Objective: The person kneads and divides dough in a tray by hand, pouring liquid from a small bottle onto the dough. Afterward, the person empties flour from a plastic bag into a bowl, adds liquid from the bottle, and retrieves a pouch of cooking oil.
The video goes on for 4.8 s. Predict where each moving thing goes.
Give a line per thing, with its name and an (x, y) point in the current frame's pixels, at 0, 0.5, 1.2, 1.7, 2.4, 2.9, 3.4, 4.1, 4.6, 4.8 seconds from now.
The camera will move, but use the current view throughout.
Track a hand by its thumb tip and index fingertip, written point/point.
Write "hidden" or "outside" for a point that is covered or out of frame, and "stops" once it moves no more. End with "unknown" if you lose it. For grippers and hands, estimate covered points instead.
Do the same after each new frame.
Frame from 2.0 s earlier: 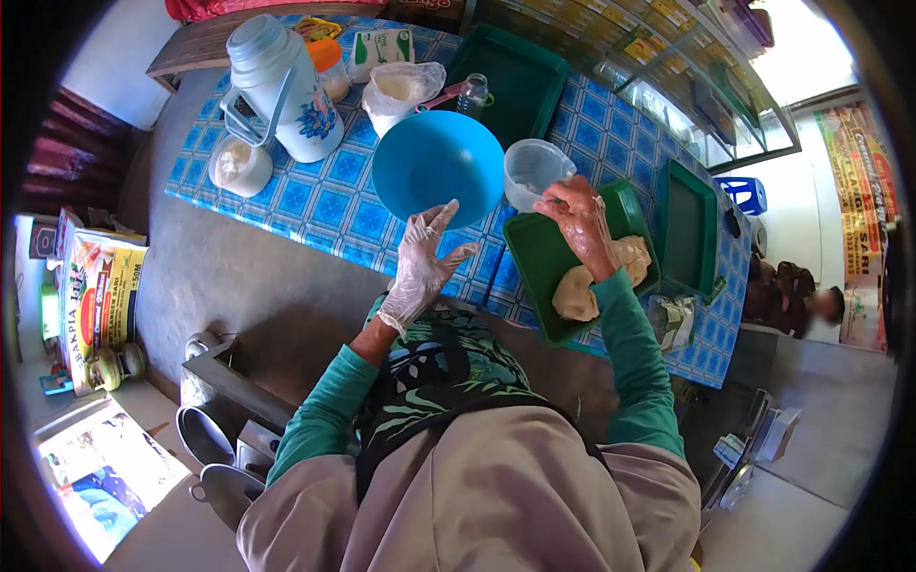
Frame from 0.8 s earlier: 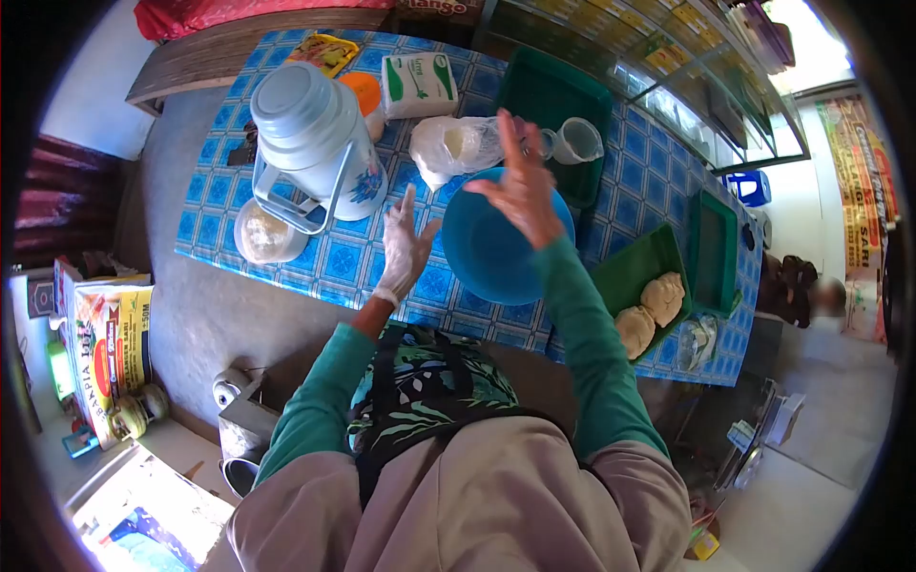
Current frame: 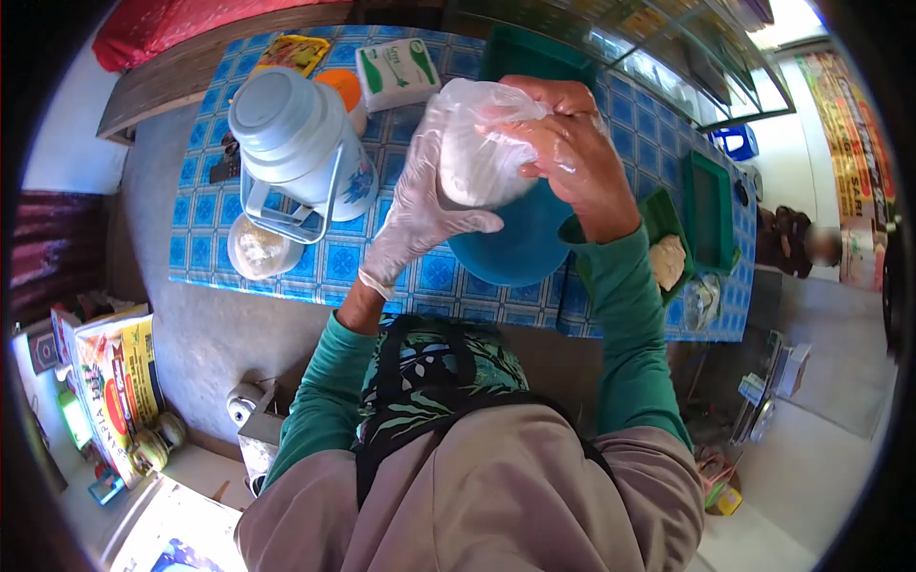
plastic bag of flour: (481, 146) (536, 261) (548, 246) (563, 240) (563, 256) (561, 260) (577, 262) (545, 207) (427, 134) (427, 130)
left hand: (497, 221)/(438, 119) (508, 244)/(529, 247) (547, 234)/(555, 233) (549, 225)/(569, 227) (567, 246)/(568, 244) (539, 229)/(572, 233) (581, 281)/(586, 275) (553, 261)/(559, 229) (448, 166)/(420, 127) (446, 147)/(408, 121)
right hand: (500, 128)/(495, 106) (532, 180)/(525, 189) (564, 229)/(562, 227) (579, 226)/(580, 217) (580, 237)/(579, 238) (579, 238)/(572, 237) (597, 266)/(590, 259) (568, 254)/(568, 230) (435, 137)/(432, 127) (444, 126)/(439, 109)

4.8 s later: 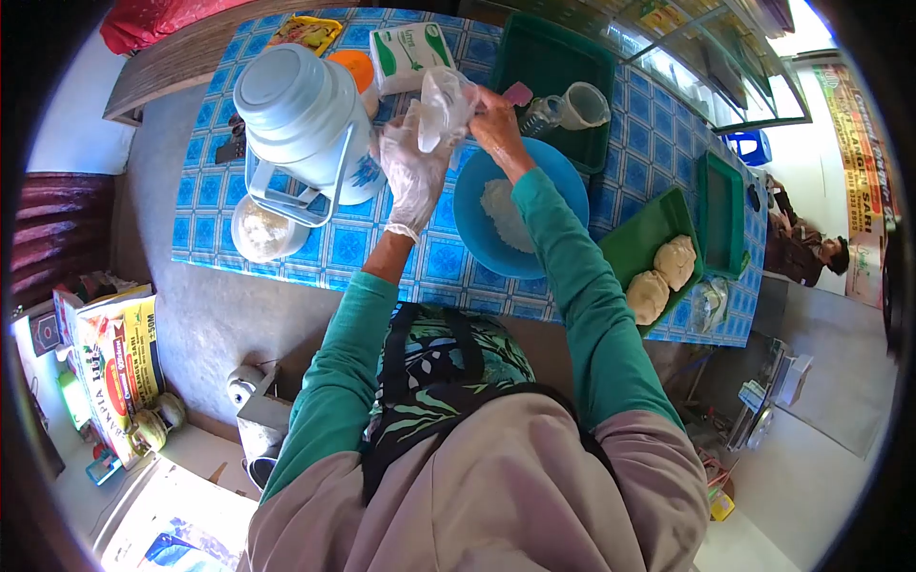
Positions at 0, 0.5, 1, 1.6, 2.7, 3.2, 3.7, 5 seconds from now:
plastic bag of flour: (441, 114) (455, 136) stops
small clear bottle: (541, 116) (541, 116) (541, 116) (541, 116) (581, 237) (615, 225) (577, 236) (553, 123)
left hand: (460, 133)/(421, 105) (447, 186)/(428, 172) (468, 265)/(470, 256) (462, 239)/(438, 231) (438, 237)/(430, 232) (430, 255)/(425, 249) (424, 252)/(421, 248) (533, 362)/(534, 357)
right hand: (459, 112)/(454, 94) (580, 214)/(601, 199) (583, 237)/(588, 204) (576, 206)/(592, 186) (589, 251)/(589, 225) (602, 233)/(602, 210) (582, 258)/(582, 223) (614, 367)/(614, 367)

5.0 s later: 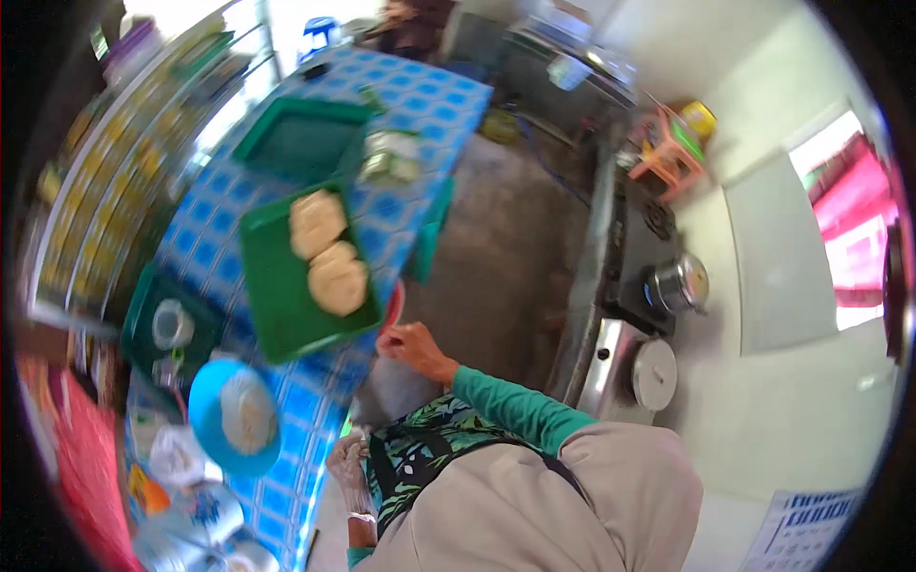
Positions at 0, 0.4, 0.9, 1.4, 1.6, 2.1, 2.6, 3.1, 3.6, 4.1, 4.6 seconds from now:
clear rectangular plastic tub: hidden (684, 131) (684, 131) (684, 131) (684, 131) (682, 132) (689, 127) (672, 92) (509, 108) (241, 188) (202, 255)
yellow cooking oil pouch: hidden (697, 120) (697, 120) (697, 120) (697, 120) (694, 118) (701, 112) (688, 76) (510, 59) (214, 160) (180, 229)
left hand: (356, 442)/(357, 435) (441, 325)/(440, 327) (503, 176)/(501, 181) (518, 153)/(512, 162) (549, 135)/(546, 143) (564, 127)/(561, 137) (562, 132)/(560, 137) (561, 148)/(560, 150) (510, 284)/(505, 283) (461, 421)/(452, 417) (376, 477)/(376, 466)
right hand: (386, 348)/(387, 347) (565, 242)/(568, 255) (652, 169)/(650, 172) (701, 144)/(697, 146) (697, 146)/(698, 154) (693, 148)/(694, 150) (702, 149)/(703, 147) (670, 94)/(668, 89) (494, 65)/(485, 64) (258, 138)/(252, 136) (205, 216)/(197, 210)

